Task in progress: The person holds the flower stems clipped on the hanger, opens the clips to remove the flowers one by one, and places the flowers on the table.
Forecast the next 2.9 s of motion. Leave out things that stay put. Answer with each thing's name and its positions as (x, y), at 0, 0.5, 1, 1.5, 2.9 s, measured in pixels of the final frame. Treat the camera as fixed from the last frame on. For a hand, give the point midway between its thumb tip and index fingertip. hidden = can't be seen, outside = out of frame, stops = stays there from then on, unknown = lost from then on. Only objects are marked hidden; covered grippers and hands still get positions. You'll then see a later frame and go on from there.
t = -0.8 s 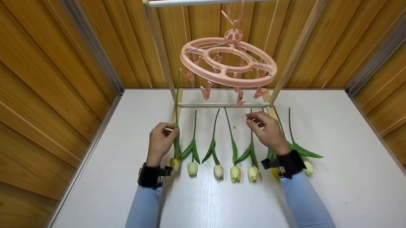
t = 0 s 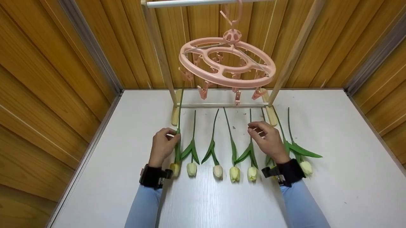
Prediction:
yellow tulip with green stem: (178, 141) (177, 142) (177, 142) (175, 144) (177, 150)
left hand: (182, 137) (182, 140) (181, 140) (179, 142) (181, 148)
right hand: (252, 130) (252, 133) (249, 135) (246, 135) (245, 137)

